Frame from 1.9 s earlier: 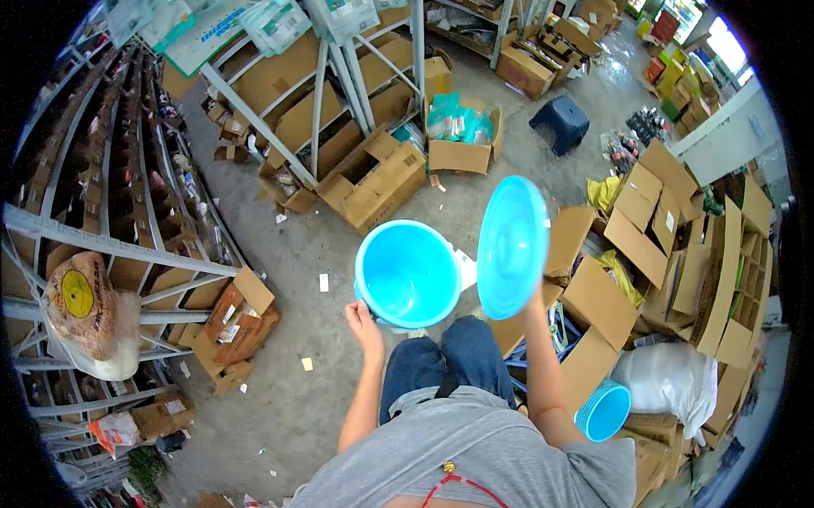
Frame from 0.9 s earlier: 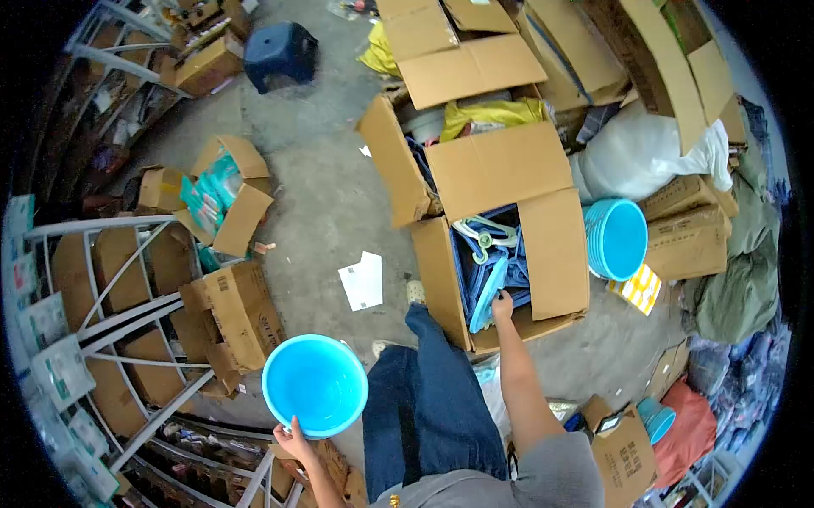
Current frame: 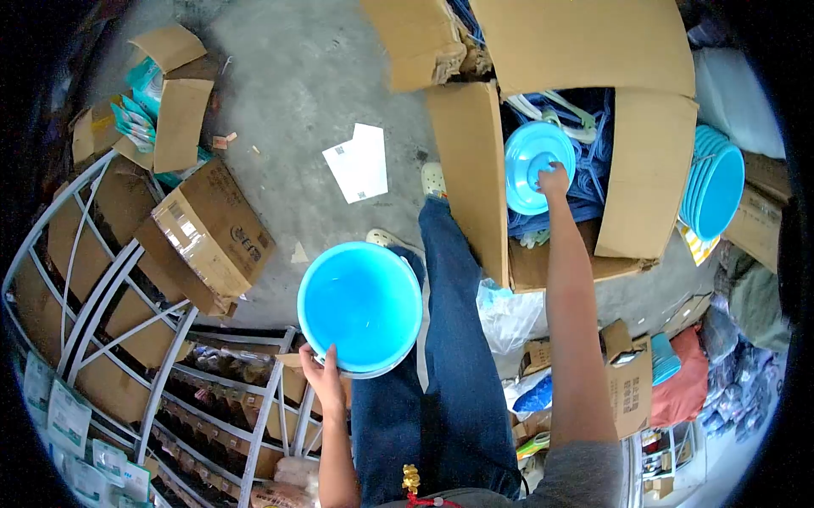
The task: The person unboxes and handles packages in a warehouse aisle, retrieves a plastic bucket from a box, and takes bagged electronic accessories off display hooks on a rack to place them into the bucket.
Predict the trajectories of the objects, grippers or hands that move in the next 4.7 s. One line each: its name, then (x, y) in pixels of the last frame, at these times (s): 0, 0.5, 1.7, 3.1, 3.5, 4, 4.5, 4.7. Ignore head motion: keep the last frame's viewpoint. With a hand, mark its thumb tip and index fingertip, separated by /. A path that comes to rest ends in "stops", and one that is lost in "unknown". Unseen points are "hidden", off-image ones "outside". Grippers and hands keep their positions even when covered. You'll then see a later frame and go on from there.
blue plastic bucket: (360, 309) (336, 339) (195, 477) (150, 475) (173, 485) (188, 489) stops
left hand: (329, 343)/(319, 343) (310, 376)/(297, 372) (211, 483)/(211, 474) (176, 489)/(177, 484) (199, 497)/(198, 491) (211, 497)/(212, 493) stops
right hand: (537, 172)/(547, 164) (541, 209)/(545, 200) (161, 451)/(161, 438) outside outside outside outside outside

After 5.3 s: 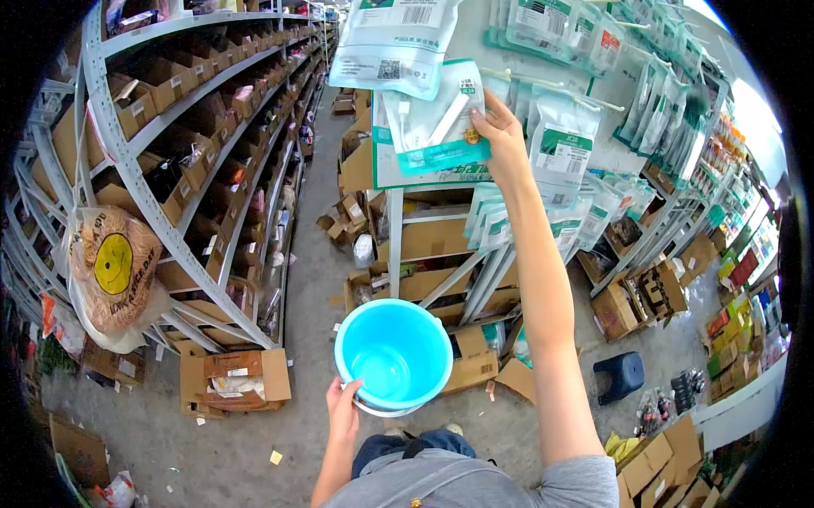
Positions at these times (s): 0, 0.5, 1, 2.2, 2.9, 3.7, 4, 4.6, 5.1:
teal packet with white adapter cable: (435, 119) (416, 119) (420, 119) (419, 110) stops
large JC33 cable bag: (393, 28) (393, 28) (393, 28) (398, 16) (403, 11) outside outside hidden (572, 80)
right hand: (473, 112)/(473, 89) (445, 100)/(440, 90) (431, 76)/(435, 76) outside/(429, 7) outside outside outside unknown

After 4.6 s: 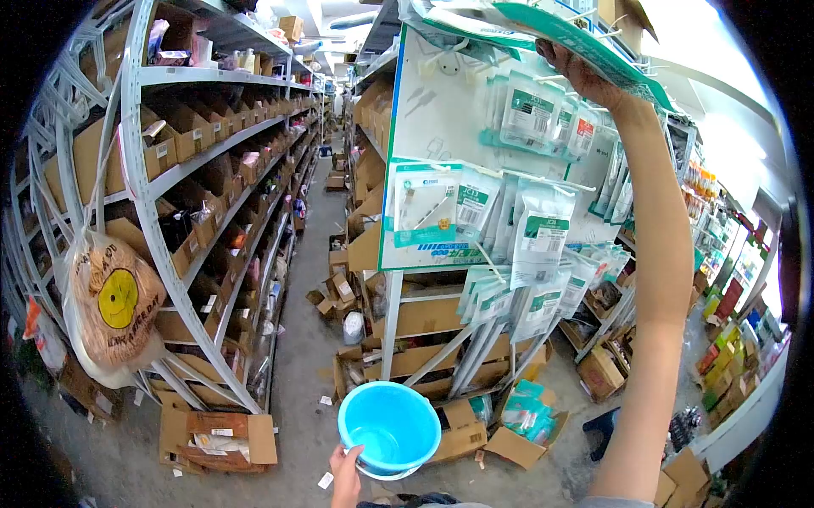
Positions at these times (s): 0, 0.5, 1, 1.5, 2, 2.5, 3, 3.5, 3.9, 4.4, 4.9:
blue plastic bucket: (389, 427) (398, 430) (423, 428) (474, 422) (510, 416) (505, 423) (501, 431) (497, 433) (492, 434) (460, 432) (420, 432)
large JC33 cable bag: (572, 46) (550, 194) (555, 308) (570, 322) (565, 252) (563, 243) (549, 239) (551, 237) (564, 231) stops
small JC13 card reader packet: (476, 204) (476, 204) (476, 204) (476, 204) (476, 204) (476, 204) (476, 204) (476, 204) (476, 204) (475, 202) (493, 209)
left hand: (360, 446)/(354, 443) (368, 448)/(360, 445) (391, 444)/(385, 441) (445, 436)/(438, 433) (488, 433)/(480, 435) (488, 444)/(477, 443) (487, 453)/(476, 452) (480, 456)/(471, 458) (476, 455)/(467, 456) (440, 455)/(429, 454) (397, 454)/(388, 451)
right hand: (581, 26)/(546, 40) (577, 114)/(558, 131) (587, 303)/(579, 292) (586, 313)/(583, 311) (586, 235)/(577, 237) (585, 227)/(574, 228) (568, 220)/(561, 223) (569, 223)/(575, 226) (582, 243)/(590, 235) (480, 210)/(474, 207) (509, 200)/(499, 203)

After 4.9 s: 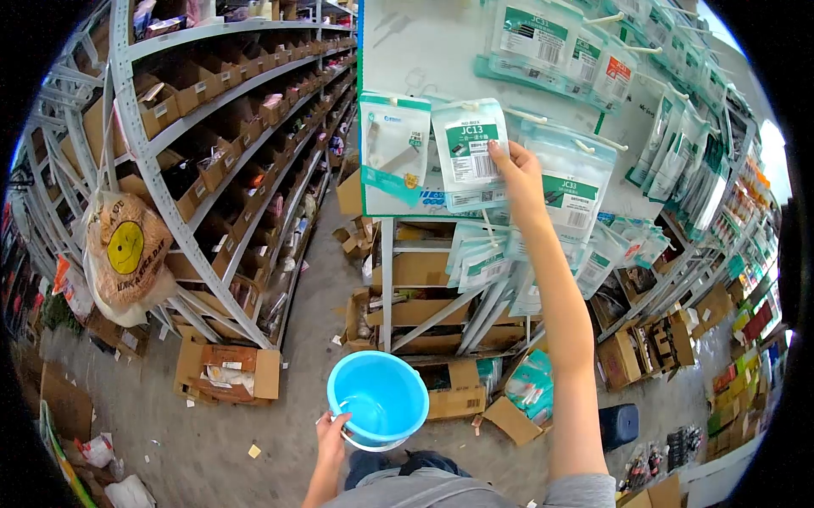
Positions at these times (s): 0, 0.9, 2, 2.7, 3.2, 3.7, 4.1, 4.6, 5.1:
blue plastic bucket: (378, 398) (384, 395) (373, 396) (389, 380) (406, 361) (407, 378) (395, 388) (401, 389) (405, 391)
small JC13 card reader packet: (472, 155) (502, 141) (465, 215) (417, 298) (393, 384) (394, 391) (383, 402) (387, 403) (390, 407)
small JC13 card reader packet: hidden (453, 135) (453, 135) (453, 135) (453, 135) (453, 135) (456, 144) (483, 160) (500, 144)
left hand: (348, 415)/(342, 410) (353, 410)/(347, 407) (343, 412)/(339, 409) (356, 398)/(352, 396) (374, 386)/(368, 384) (375, 402)/(367, 398) (364, 411)/(358, 408) (369, 410)/(364, 407) (371, 412)/(366, 411)
right hand: (492, 144)/(483, 147) (529, 134)/(511, 132) (447, 212)/(442, 228) (438, 292)/(445, 294) (404, 390)/(405, 379) (454, 157)/(482, 151) (466, 152)/(465, 156) (518, 158)/(508, 156) (520, 166)/(505, 164)

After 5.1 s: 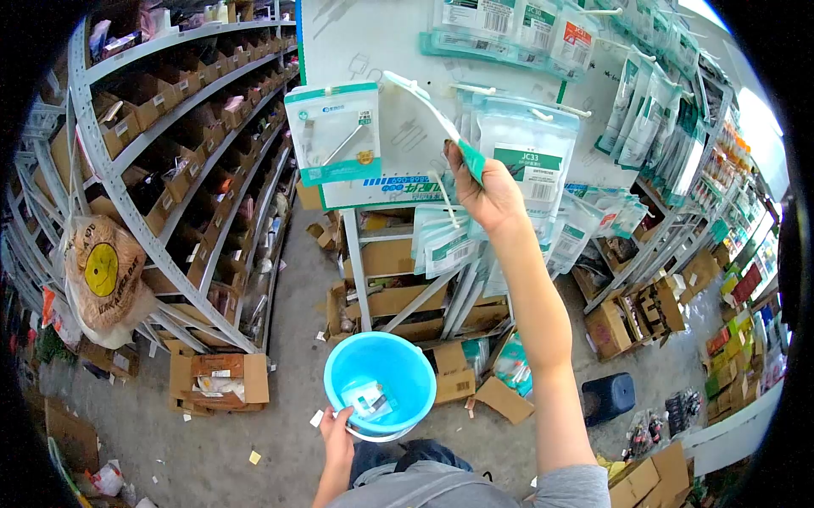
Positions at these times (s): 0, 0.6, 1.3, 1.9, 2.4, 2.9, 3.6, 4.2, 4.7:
blue plastic bucket: (380, 384) (389, 386) (389, 386) (387, 384) (378, 348) (393, 363) (398, 374) (385, 381) (377, 381)
small JC13 card reader packet: (368, 401) (377, 402) (374, 404) (367, 399) (353, 355) (370, 377) (369, 384) (372, 387) (365, 392)
small JC13 card reader packet: (440, 119) (457, 35) (455, 88) (412, 185) (385, 343) (377, 363) (377, 375) (455, 179) (418, 113)
left hand: (349, 408)/(344, 407) (359, 408)/(351, 405) (360, 409)/(351, 406) (356, 404)/(350, 402) (355, 384)/(347, 383) (363, 397)/(355, 392) (364, 407)/(354, 403) (353, 413)/(346, 406) (347, 414)/(340, 406)
right hand: (469, 141)/(453, 141) (495, 46)/(460, 39) (489, 85)/(472, 94) (462, 181)/(465, 178) (392, 371)/(395, 364) (386, 356)/(393, 351) (386, 382)/(392, 374) (473, 184)/(464, 183) (440, 105)/(431, 108)

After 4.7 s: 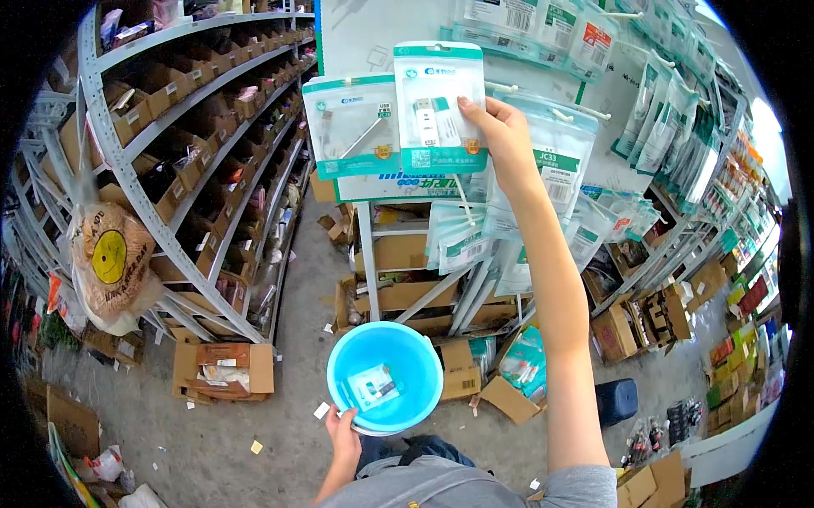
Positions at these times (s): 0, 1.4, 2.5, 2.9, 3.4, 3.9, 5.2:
blue plastic bucket: (385, 377) (375, 371) (402, 368) (393, 366) (396, 372) (399, 381) (410, 381)
small JC13 card reader packet: (373, 387) (360, 380) (394, 379) (440, 293) (520, 159) (523, 145) (489, 129)
small JC13 card reader packet: (440, 108) (424, 112) stops
left hand: (354, 409)/(347, 401) (346, 404)/(338, 394) (371, 397)/(361, 395) (361, 394)/(354, 390) (363, 402)/(356, 395) (368, 408)/(360, 404) (379, 407)/(370, 406)
right hand: (463, 101)/(453, 103) (426, 257)/(427, 253) (416, 376)/(417, 370) (476, 298)/(481, 296) (548, 193)/(550, 199) (550, 169)/(554, 177) (506, 152)/(511, 160)

